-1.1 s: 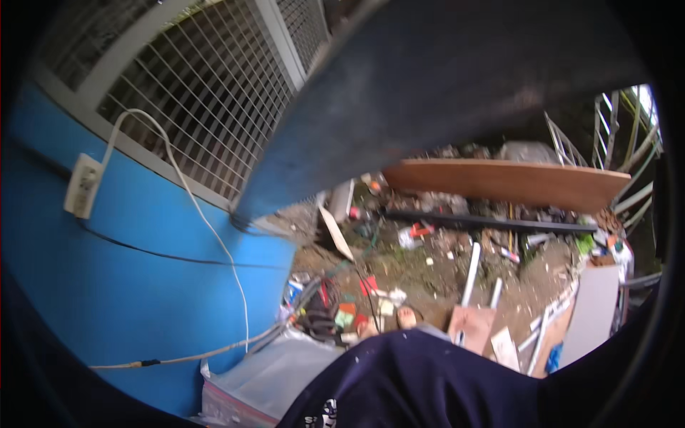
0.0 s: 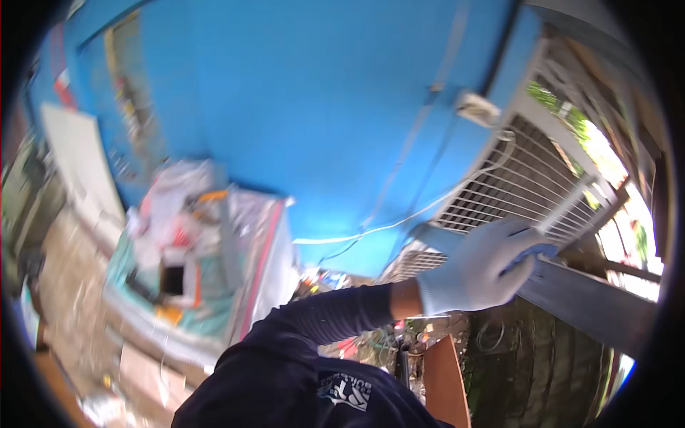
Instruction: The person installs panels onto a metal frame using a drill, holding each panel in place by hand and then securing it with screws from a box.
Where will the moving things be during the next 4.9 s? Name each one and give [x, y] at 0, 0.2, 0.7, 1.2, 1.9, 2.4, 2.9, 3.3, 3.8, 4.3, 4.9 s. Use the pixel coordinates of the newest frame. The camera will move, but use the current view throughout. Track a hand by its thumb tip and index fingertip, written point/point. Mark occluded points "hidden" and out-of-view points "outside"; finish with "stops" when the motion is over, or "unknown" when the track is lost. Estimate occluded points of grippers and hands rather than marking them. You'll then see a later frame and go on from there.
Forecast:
left hand: [528, 255]/[540, 236] [328, 235]/[335, 218] [195, 302]/[155, 295] [185, 285]/[165, 281] unknown

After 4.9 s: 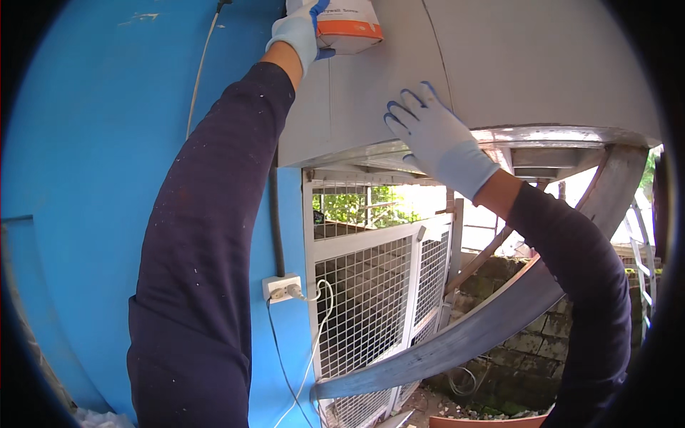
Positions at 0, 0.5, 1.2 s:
white and orange screw box: [344, 25] [356, 21] [256, 210]
left hand: outside/[322, 9] outside/[328, 8] [217, 214]/[210, 191]
right hand: [409, 147]/[390, 117] [421, 138]/[399, 113] [424, 133]/[405, 103]

